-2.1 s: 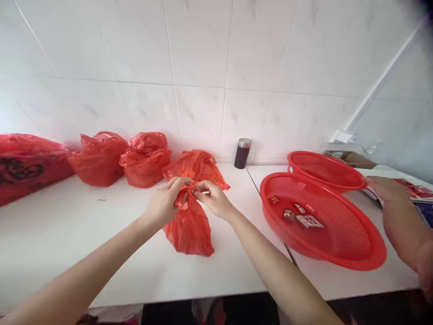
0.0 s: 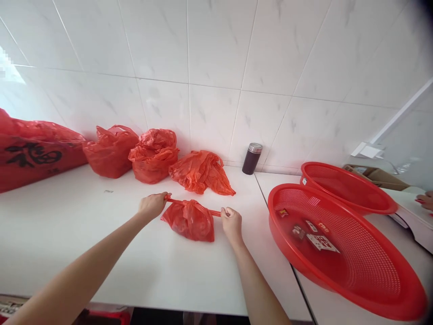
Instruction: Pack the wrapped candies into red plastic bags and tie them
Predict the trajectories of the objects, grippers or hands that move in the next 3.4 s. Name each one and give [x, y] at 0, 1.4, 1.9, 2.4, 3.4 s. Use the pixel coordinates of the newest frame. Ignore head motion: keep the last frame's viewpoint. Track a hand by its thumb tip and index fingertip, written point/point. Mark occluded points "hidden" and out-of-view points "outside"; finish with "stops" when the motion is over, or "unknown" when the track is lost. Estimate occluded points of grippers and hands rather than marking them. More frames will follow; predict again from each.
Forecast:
red plastic bag: [190, 220] hidden [84, 222] [30, 220] hidden
pile of empty red plastic bags: [201, 172] [206, 177] [207, 183] [205, 183] [209, 175]
right hand: [222, 209]/[231, 218] [240, 189]/[239, 180] [217, 204]/[219, 194] [212, 210]/[209, 204] [309, 257]/[303, 248]

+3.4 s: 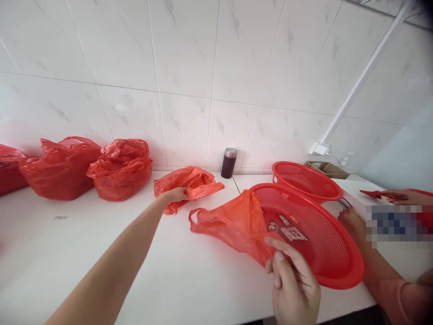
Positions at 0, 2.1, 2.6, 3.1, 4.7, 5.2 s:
red plastic bag: [238, 226] outside [212, 312] [207, 293] hidden [200, 279]
dark red wrapped candy: [274, 227] [274, 227] [274, 227] [274, 227] [237, 204] [194, 273]
red and white wrapped candy: [284, 219] [284, 219] [284, 219] [284, 219] [243, 230] [211, 287]
red and gold wrapped candy: [260, 212] [260, 212] [257, 208] [255, 205] [207, 269] [207, 269]
left hand: [192, 195]/[191, 192] [160, 298]/[172, 270] unknown
right hand: [277, 253]/[273, 244] [255, 234]/[251, 218] [244, 217]/[244, 206] [253, 206]/[256, 205] [239, 216]/[234, 208] [213, 251]/[198, 243]

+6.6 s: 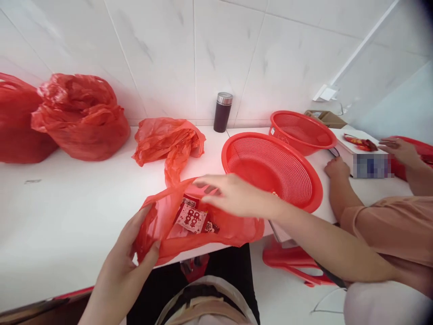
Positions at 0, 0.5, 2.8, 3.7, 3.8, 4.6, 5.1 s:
red plastic bag: [196, 221] [188, 221] [111, 210] hidden hidden [94, 251] [101, 226]
left hand: [158, 235]/[151, 204] [158, 237]/[150, 205] outside/[14, 129] [114, 130]/[127, 163] [118, 144]/[132, 174] unknown
right hand: [207, 197]/[192, 187] [272, 193]/[271, 192] [234, 110]/[224, 115] [115, 154]/[118, 138] [99, 171]/[104, 149] [141, 168]/[158, 173] [157, 170]/[163, 176]

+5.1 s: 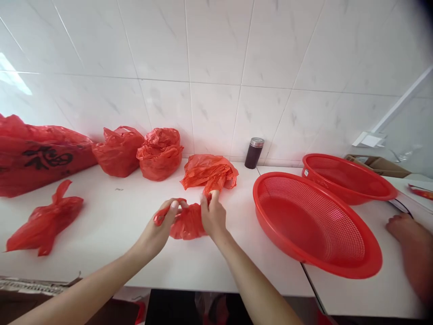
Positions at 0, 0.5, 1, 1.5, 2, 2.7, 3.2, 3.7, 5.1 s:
red plastic bag: [188, 222] [198, 233] [200, 234] [195, 233] [195, 239] [82, 214] [89, 206] stops
red plastic bag: hidden hidden hidden hidden hidden [211, 199] [205, 210] [234, 203] [227, 239]
pile of empty red plastic bags: [210, 172] [210, 172] [210, 172] [210, 172] [210, 172] [210, 172] [205, 182] [211, 170] [214, 171]
left hand: [176, 203]/[186, 209] [191, 208]/[196, 212] [190, 220]/[198, 215] [181, 224]/[186, 220] [190, 215]/[188, 207] [99, 196]/[89, 195] [201, 207]/[199, 186] [219, 179]/[217, 175] [213, 230]/[210, 237]
right hand: [205, 194]/[207, 200] [209, 204]/[211, 205] [211, 209]/[213, 208] [221, 207]/[221, 208] [215, 207]/[221, 212] [209, 214]/[207, 209] [202, 223]/[197, 223] [232, 255]/[225, 250] [245, 239]/[238, 236]

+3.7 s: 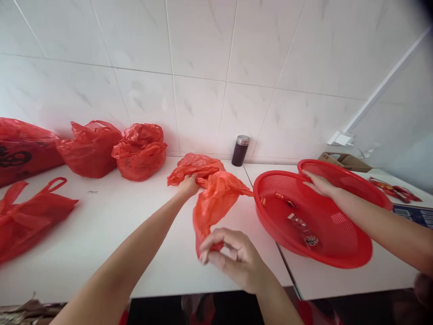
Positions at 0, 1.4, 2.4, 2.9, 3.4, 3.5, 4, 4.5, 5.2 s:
red plastic bag: [215, 203] [209, 240] [211, 247] [197, 213] [203, 243] [205, 250] [218, 252] [222, 248] [213, 247]
black and white swirl lollipop: [311, 240] [311, 240] [311, 240] [311, 240] [311, 240] [311, 240] [290, 218] hidden hidden
lollipop in red and white wrapper: [298, 222] [298, 222] [298, 222] [298, 222] [298, 222] [295, 220] [287, 212] [217, 240] [206, 239]
left hand: [204, 178]/[203, 173] [193, 232]/[190, 239] [195, 245]/[199, 241] [158, 227]/[158, 198] unknown
right hand: [211, 257]/[204, 253] [229, 238]/[222, 235] [236, 257]/[231, 240] [247, 230]/[243, 210] [271, 243]/[254, 226] [287, 216]/[275, 202] [287, 222]/[282, 214] [238, 252]/[213, 232] [215, 242]/[205, 232]

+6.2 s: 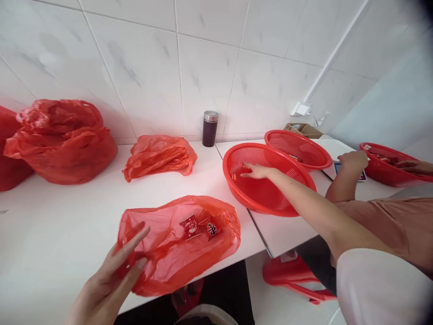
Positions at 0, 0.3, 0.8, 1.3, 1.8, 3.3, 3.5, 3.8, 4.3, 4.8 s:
red plastic bag: [179, 242] [180, 244] [178, 244] [177, 246] [177, 246] [170, 247] [170, 245] [171, 244] [171, 243] [171, 250]
red plastic colander basket: [269, 179] [269, 179] [269, 179] [269, 179] [269, 179] [269, 179] [269, 179] [269, 179] [273, 184] [259, 181]
small orange-red wrapped candy: [234, 177] [234, 177] [237, 172] [237, 171] [241, 173] hidden [185, 223] stops
red and gold wrapped candy: [245, 166] [243, 168] [239, 170] [240, 170] [243, 172] hidden [200, 228] stops
left hand: [145, 254]/[144, 227] [151, 250]/[146, 225] [140, 259]/[120, 225] [137, 265]/[98, 232] [126, 266]/[90, 235] [118, 269]/[123, 269] [118, 268]/[122, 269] [116, 269]/[120, 268] [124, 259]/[120, 257] [114, 276]/[116, 259]
right hand: [262, 171]/[261, 167] [298, 164]/[292, 160] [328, 146]/[321, 154] [331, 142]/[323, 145] [341, 145]/[324, 151] unknown

